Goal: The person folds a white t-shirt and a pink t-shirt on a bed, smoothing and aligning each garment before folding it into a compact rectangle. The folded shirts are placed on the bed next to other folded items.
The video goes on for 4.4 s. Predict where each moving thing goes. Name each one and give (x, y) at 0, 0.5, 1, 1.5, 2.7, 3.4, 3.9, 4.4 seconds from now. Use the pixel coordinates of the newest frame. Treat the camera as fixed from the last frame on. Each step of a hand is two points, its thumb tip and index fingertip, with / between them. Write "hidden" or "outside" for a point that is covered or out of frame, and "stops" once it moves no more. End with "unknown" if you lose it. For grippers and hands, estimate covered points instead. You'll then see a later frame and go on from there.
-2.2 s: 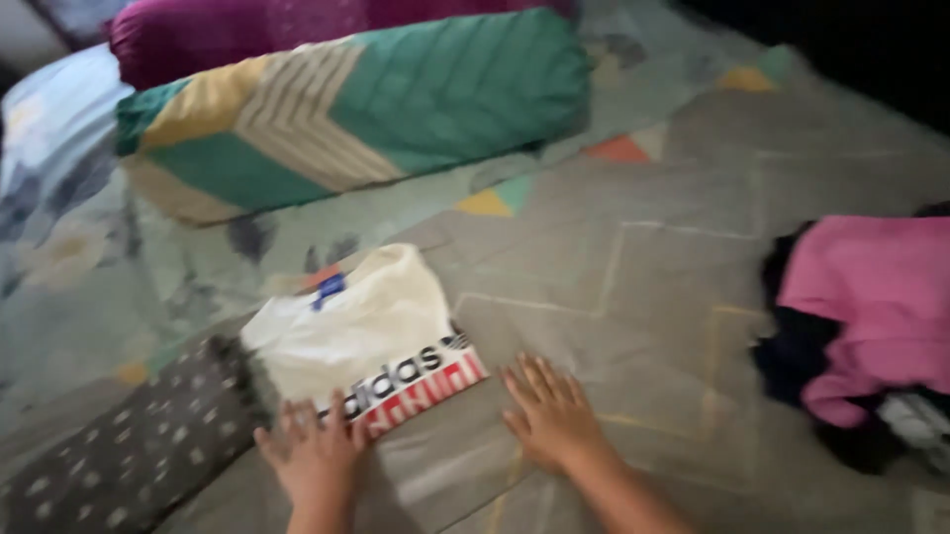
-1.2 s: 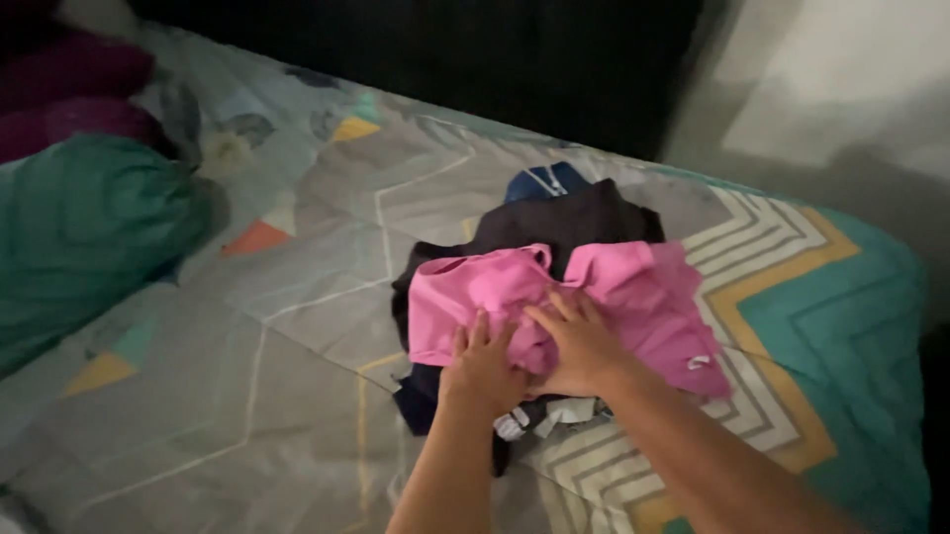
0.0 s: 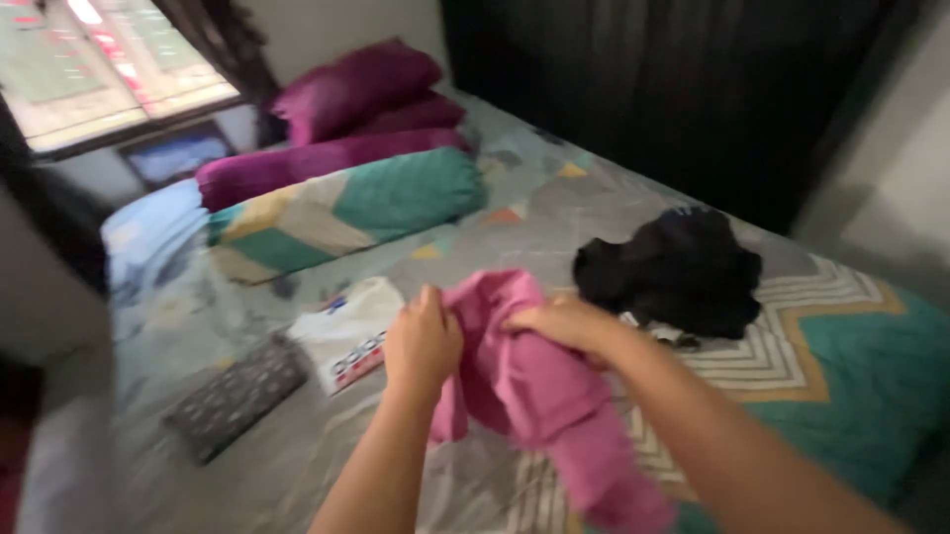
pink tank top: (531, 386) (411, 523) (382, 512) (374, 470) (396, 440) (337, 457) (346, 438) (395, 425)
left hand: (448, 309)/(438, 305) outside/(316, 512) (255, 436)/(298, 431) (256, 402)/(247, 380) (258, 322)/(257, 341) (137, 367)/(141, 385) (66, 513)/(19, 512) (256, 479)/(264, 461)
right hand: (505, 323)/(515, 325) (364, 449)/(353, 463) (290, 394)/(291, 397) (215, 368)/(254, 384) (170, 475)/(174, 427) (167, 482)/(185, 450) (164, 326)/(180, 344) (270, 296)/(266, 306)

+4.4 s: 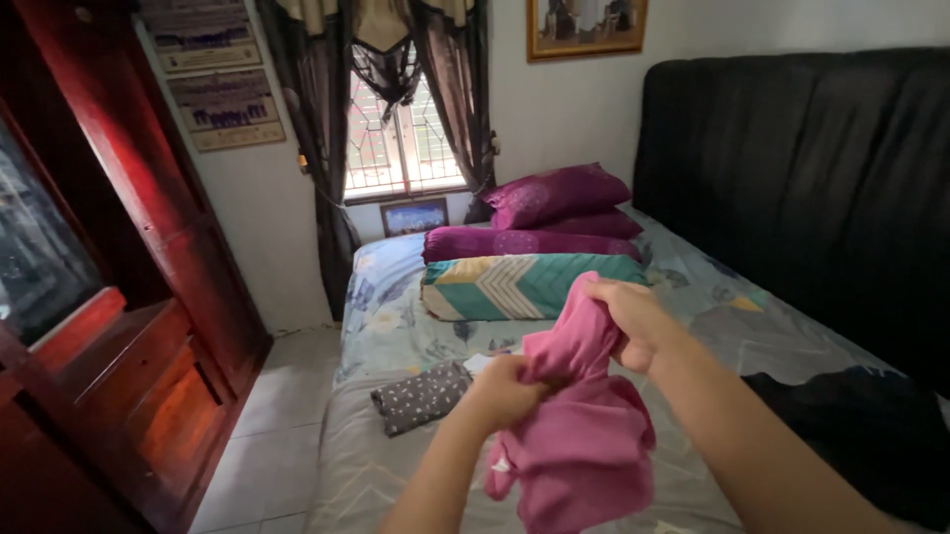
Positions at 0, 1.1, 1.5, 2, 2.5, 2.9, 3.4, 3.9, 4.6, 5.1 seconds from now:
pink tank top: (576, 415) (544, 449) (580, 437) (553, 425) (586, 412) (558, 415) (566, 440) (584, 469) (617, 467) (608, 465)
left hand: (548, 389)/(545, 383) (509, 319)/(481, 313) (593, 380)/(547, 336) (564, 334)/(551, 341) (558, 306)/(551, 301) (499, 323)/(475, 333) (543, 309)/(535, 328) (566, 359)/(568, 363) (617, 343)/(614, 334) (592, 338)/(564, 357)
right hand: (584, 282)/(574, 288) (539, 333)/(537, 353) (573, 292)/(551, 306) (604, 305)/(612, 326) (586, 360)/(569, 346) (639, 318)/(633, 319) (599, 375)/(581, 381) (580, 315)/(559, 303) (612, 311)/(605, 288) (605, 315)/(609, 320)

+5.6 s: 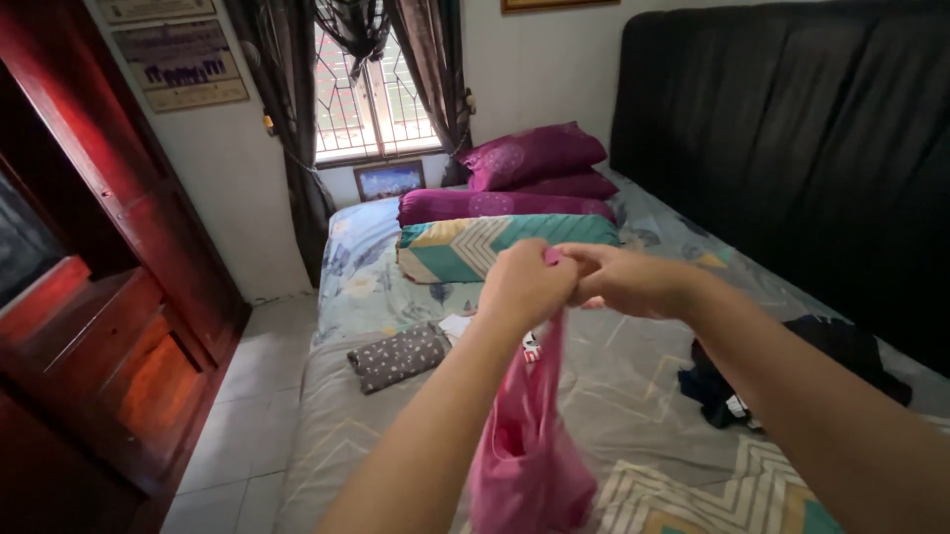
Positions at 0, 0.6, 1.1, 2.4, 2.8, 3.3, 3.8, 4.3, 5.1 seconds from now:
pink tank top: (531, 438) (565, 412) (571, 417) (562, 388) (554, 376) (546, 424) (527, 450) (517, 384) (525, 392)
left hand: (564, 252)/(558, 265) (536, 364)/(541, 384) (493, 364)/(434, 384) (481, 261)/(457, 255) (420, 191)/(435, 205) (472, 353)/(475, 367) (429, 411)/(428, 420) (396, 381)/(399, 358) (368, 318)/(368, 321)
right hand: (568, 290)/(542, 275) (593, 182)/(566, 210) (657, 170)/(620, 162) (738, 243)/(729, 244) (709, 199)/(681, 190) (596, 334)/(593, 345) (630, 369)/(630, 376) (651, 318)/(645, 322) (654, 286)/(643, 303)

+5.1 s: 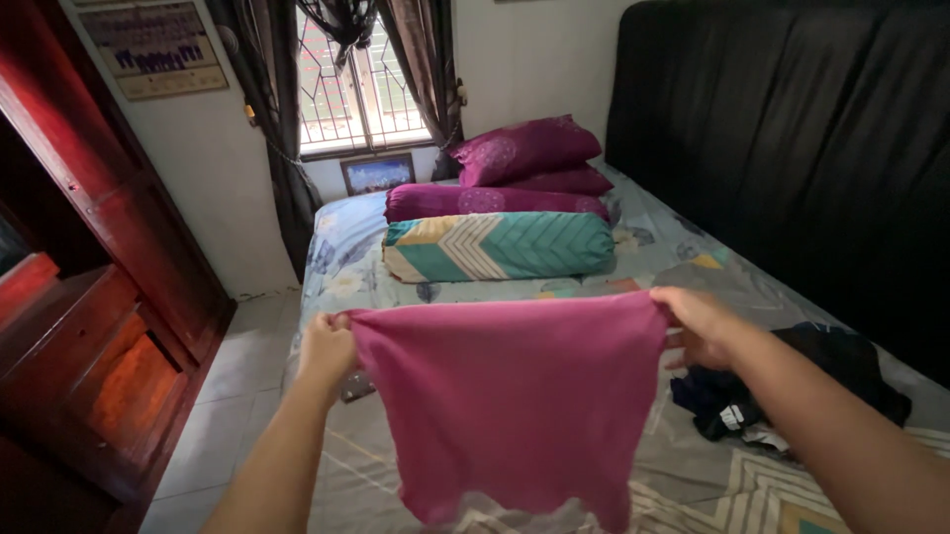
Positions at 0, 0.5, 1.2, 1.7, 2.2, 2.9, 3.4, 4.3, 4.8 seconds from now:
pink tank top: (514, 403) (502, 422) (509, 397) (542, 396) (562, 396) (516, 366) (496, 343) (487, 355) (502, 373)
left hand: (349, 324)/(349, 326) (359, 339)/(374, 342) (357, 339)/(362, 327) (573, 331)/(560, 336) (583, 320)/(583, 311) (457, 281)/(482, 245) (384, 306)/(365, 307) (351, 301)/(342, 307) (384, 308)/(377, 327)
right hand: (651, 292)/(639, 310) (659, 312)/(641, 314) (652, 320)/(640, 318) (572, 258)/(553, 256) (554, 295)/(535, 295) (548, 271)/(546, 280) (607, 291)/(615, 285) (626, 283)/(620, 280) (619, 288)/(621, 291)

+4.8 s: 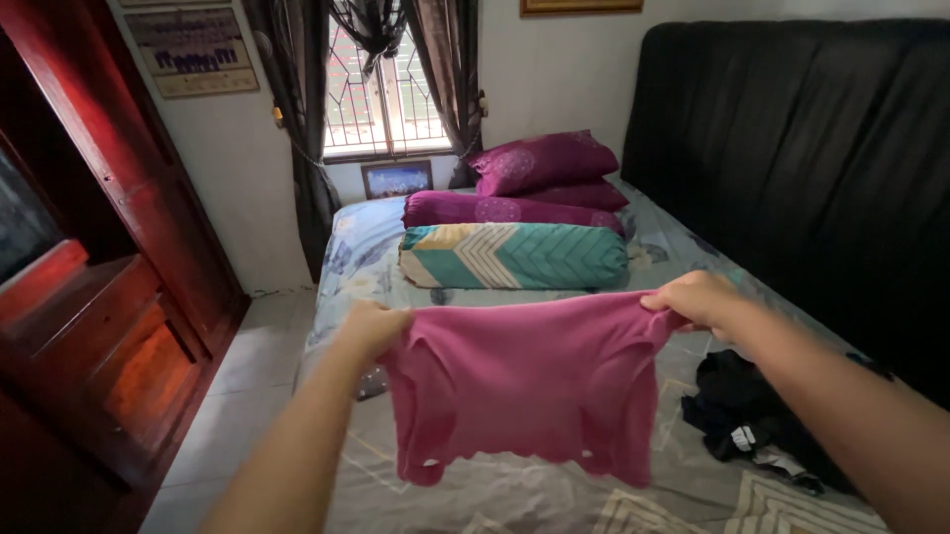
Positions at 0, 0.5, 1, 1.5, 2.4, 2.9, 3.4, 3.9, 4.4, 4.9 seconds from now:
pink tank top: (525, 383) (559, 415) (537, 358) (541, 355) (547, 364) (557, 375) (552, 395) (533, 406) (548, 429) (503, 404)
left hand: (412, 314)/(404, 332) (517, 313)/(495, 318) (446, 338)/(431, 328) (466, 322)/(443, 329) (502, 311)/(492, 288) (505, 269)/(489, 290) (529, 295)/(500, 308) (494, 297)/(484, 315) (508, 336)/(504, 334) (497, 301)/(497, 311)
right hand: (645, 303)/(647, 305) (559, 315)/(560, 317) (630, 258)/(623, 258) (618, 253)/(624, 251) (603, 298)/(601, 300) (562, 283)/(587, 292) (538, 319)/(551, 316) (514, 339)/(506, 302) (577, 359)/(567, 342) (567, 336)/(570, 329)

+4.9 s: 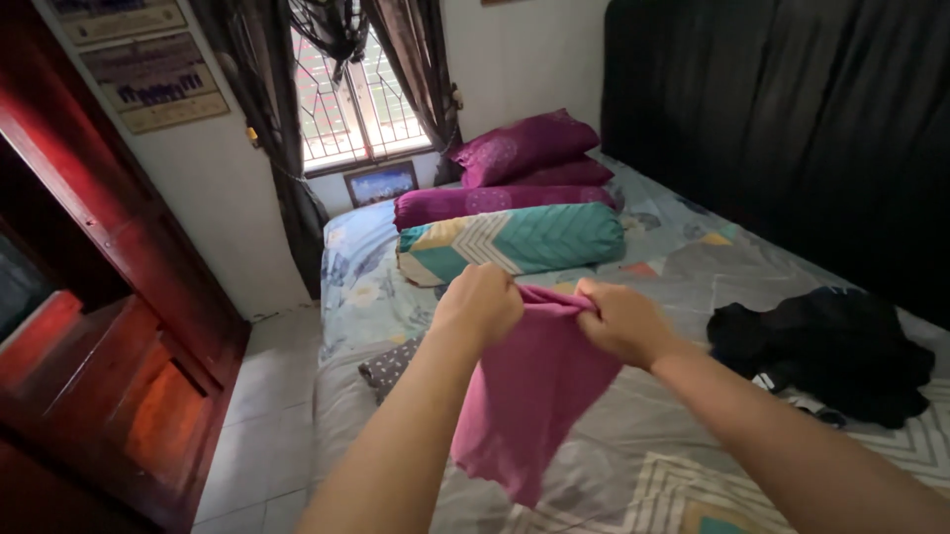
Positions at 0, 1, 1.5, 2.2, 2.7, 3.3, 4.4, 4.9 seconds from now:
pink tank top: (527, 386) (527, 392) (563, 406) (567, 370) (576, 481) (575, 485) (583, 502) (587, 502)
left hand: (509, 287)/(510, 297) (485, 282)/(481, 291) (494, 324)/(469, 318) (505, 391)/(508, 383) outside (541, 499)/(541, 505) (544, 509)/(543, 524) outside/(526, 520)
right hand: (580, 311)/(581, 305) (587, 314)/(582, 312) (609, 308)/(601, 306) (641, 377)/(617, 370) outside (612, 479)/(619, 502) (626, 484)/(637, 516) (646, 504)/(637, 480)

